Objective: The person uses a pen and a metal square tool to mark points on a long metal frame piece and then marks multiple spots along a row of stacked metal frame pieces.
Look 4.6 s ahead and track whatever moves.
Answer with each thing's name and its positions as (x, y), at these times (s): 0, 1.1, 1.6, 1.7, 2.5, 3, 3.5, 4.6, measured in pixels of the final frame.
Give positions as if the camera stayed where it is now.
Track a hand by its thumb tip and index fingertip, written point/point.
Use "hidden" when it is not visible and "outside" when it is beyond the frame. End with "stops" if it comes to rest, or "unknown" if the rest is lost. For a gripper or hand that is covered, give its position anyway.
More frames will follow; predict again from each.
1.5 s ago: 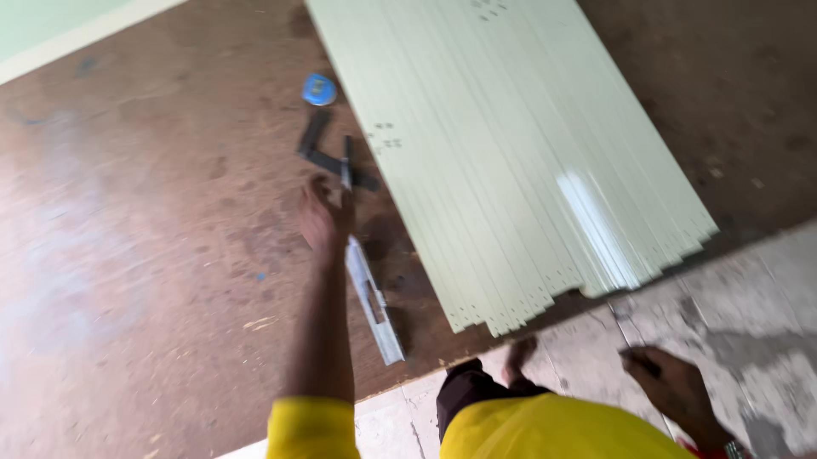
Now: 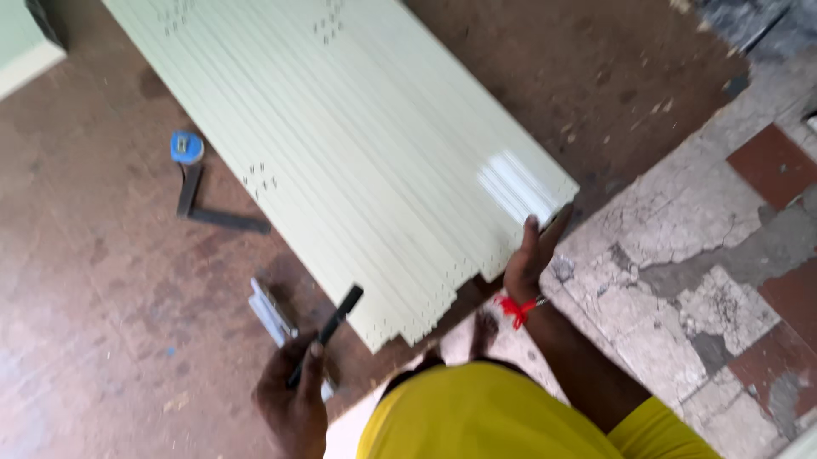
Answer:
black marker pen: (329, 329) (323, 367) (317, 366) (301, 370) (348, 318) (341, 406) outside (351, 457)
row of stacked cream metal frame pieces: (364, 147) (364, 147) (364, 147) (364, 147) (366, 175) (408, 198) (408, 198) (420, 215)
long cream metal frame piece: (466, 79) (466, 79) (466, 79) (466, 79) (463, 94) (518, 119) (484, 245) (488, 390)
left hand: (316, 348)/(312, 338) (309, 398)/(315, 384) (320, 402)/(324, 386) (327, 385)/(328, 383) (365, 320)/(351, 321) (351, 406)/(346, 395) outside (367, 431)/(376, 418)
right hand: (534, 215)/(573, 203) (430, 315)/(421, 327) (481, 285)/(476, 281) (520, 249)/(518, 249) (508, 187)/(532, 151) (586, 216)/(595, 214) (699, 329)/(698, 304) (635, 253)/(630, 239)

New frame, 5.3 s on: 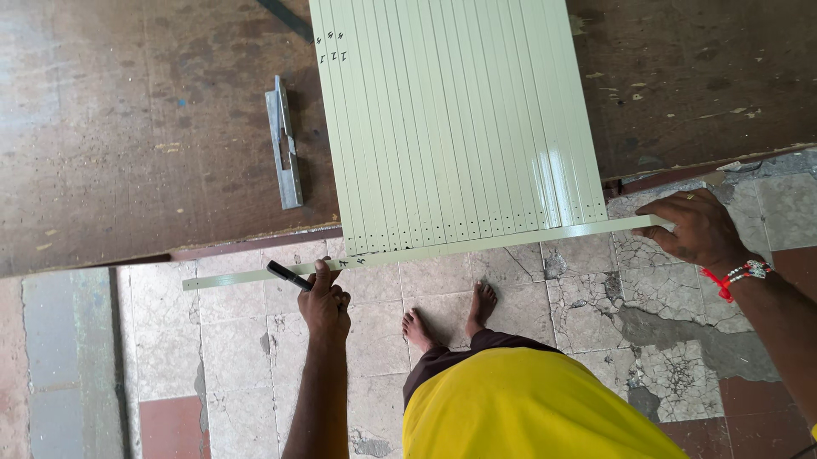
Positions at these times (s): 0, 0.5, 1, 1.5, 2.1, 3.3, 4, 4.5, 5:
black marker pen: (294, 278) (289, 269) (290, 265) (295, 257) (302, 240) (334, 292) (322, 207) (325, 203) (335, 205)
row of stacked cream metal frame pieces: (453, 108) (450, 102) (450, 99) (455, 94) (460, 88) (471, 25) (427, 26) outside outside
long cream metal frame piece: (431, 252) (432, 244) (431, 239) (430, 233) (433, 225) (662, 35) outside outside outside
left hand: (317, 262)/(330, 267) (314, 255)/(327, 264) (316, 251)/(330, 262) (322, 247)/(325, 258) (326, 236)/(334, 258) (354, 294)/(359, 288) (338, 214)/(343, 210) (346, 204)/(343, 194) unknown
right hand: (636, 235)/(642, 217) (634, 226)/(639, 206) (633, 221)/(634, 202) (638, 217)/(639, 197) (635, 206)/(640, 189) (686, 193)/(693, 197) (603, 126)/(603, 119) (597, 123)/(597, 115) (597, 116)/(605, 106)

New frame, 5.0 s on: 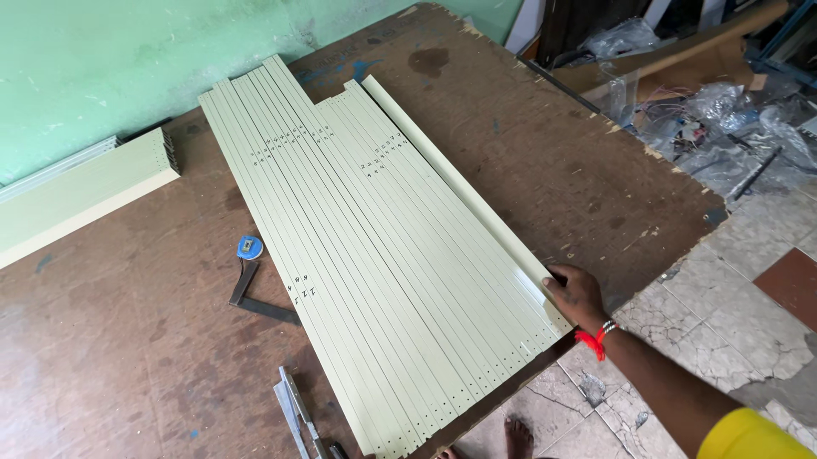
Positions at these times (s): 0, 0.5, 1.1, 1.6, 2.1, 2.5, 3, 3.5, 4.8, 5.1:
black marker pen: outside outside (601, 356) (582, 346) (608, 371) (662, 326) (627, 321) (626, 322) (618, 323) (614, 325)
row of stacked cream metal frame pieces: (379, 253) (389, 253) (398, 256) stops
long cream metal frame piece: (460, 191) (517, 220) stops
right hand: (545, 278)/(546, 267) (546, 316)/(539, 297) (596, 365)/(583, 359) (607, 385)/(603, 373) (604, 371)/(592, 378) (649, 323)/(656, 320) (602, 323)/(604, 317) (599, 323)/(603, 316) (592, 328)/(594, 318) (589, 332)/(590, 321)

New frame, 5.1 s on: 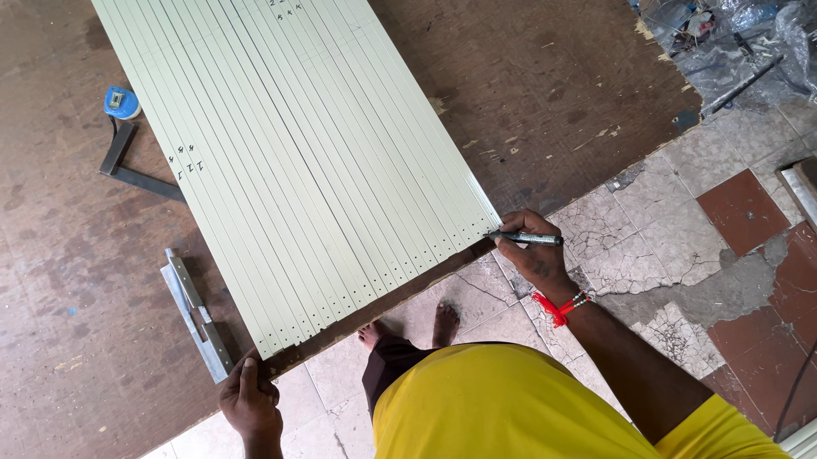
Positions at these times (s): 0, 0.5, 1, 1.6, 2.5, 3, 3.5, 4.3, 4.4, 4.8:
black marker pen: (526, 237) (522, 237) (517, 242) (516, 243) (496, 257) (494, 258) (491, 261) (487, 261) (487, 261) (474, 266)
right hand: (500, 241)/(504, 231) (495, 244)/(500, 234) (492, 247)/(496, 236) (489, 247)/(493, 239) (474, 257)/(479, 247) (473, 256)/(477, 249) (468, 260)/(473, 252) (465, 260)/(471, 252) (463, 261)/(468, 253) (454, 266)/(459, 259)

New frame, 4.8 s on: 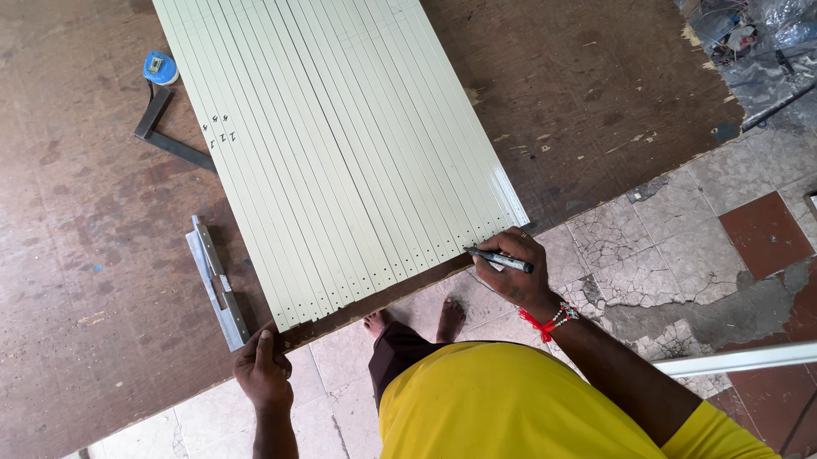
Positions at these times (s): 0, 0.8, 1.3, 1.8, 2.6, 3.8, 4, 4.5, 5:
black marker pen: (499, 259) (494, 263) (490, 263) (490, 264) (480, 266) (475, 272) (472, 274) (462, 277) (464, 277)
right hand: (478, 258)/(485, 251) (472, 262)/(477, 255) (469, 265)/(473, 256) (468, 264)/(473, 256) (460, 268)/(465, 260) (455, 274)/(458, 265) (451, 276)/(455, 267) (440, 280)/(444, 269) (440, 278)/(444, 270)

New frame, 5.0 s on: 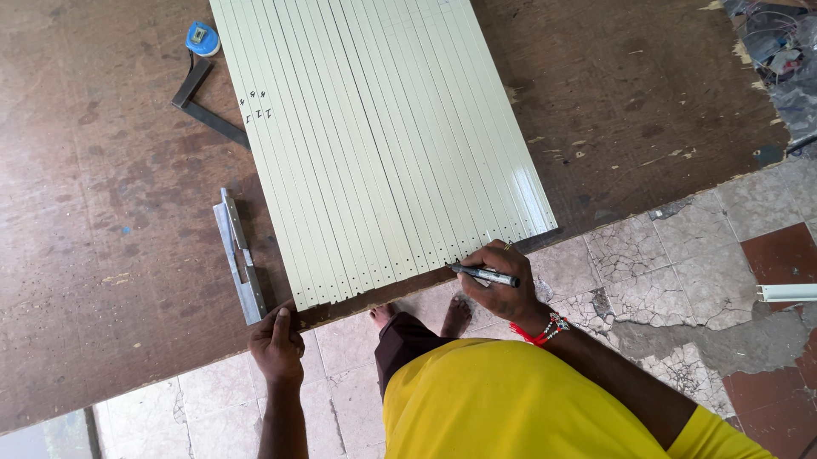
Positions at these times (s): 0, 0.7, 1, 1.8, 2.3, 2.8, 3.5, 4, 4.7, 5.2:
black marker pen: (485, 274) (471, 278) (475, 278) (460, 280) (461, 281) (453, 275) (441, 280) stops
slotted aluminium template: (240, 258) (240, 258) (240, 258) (240, 258) (240, 258) (240, 258) (203, 235) stops
left hand: (283, 310)/(295, 301) (285, 308)/(296, 300) (285, 309)/(296, 300) (286, 309)/(297, 301) (286, 309)/(296, 302) (285, 302)/(297, 299) (265, 296)/(257, 294) stops
right hand: (460, 273)/(466, 266) (448, 280)/(452, 270) (452, 279)/(457, 270) (438, 283)/(439, 269) (440, 285)/(441, 273) (434, 277)/(432, 263) (417, 282)/(424, 273) (412, 279)/(416, 271) (413, 278)/(420, 274) (416, 281)/(421, 276)

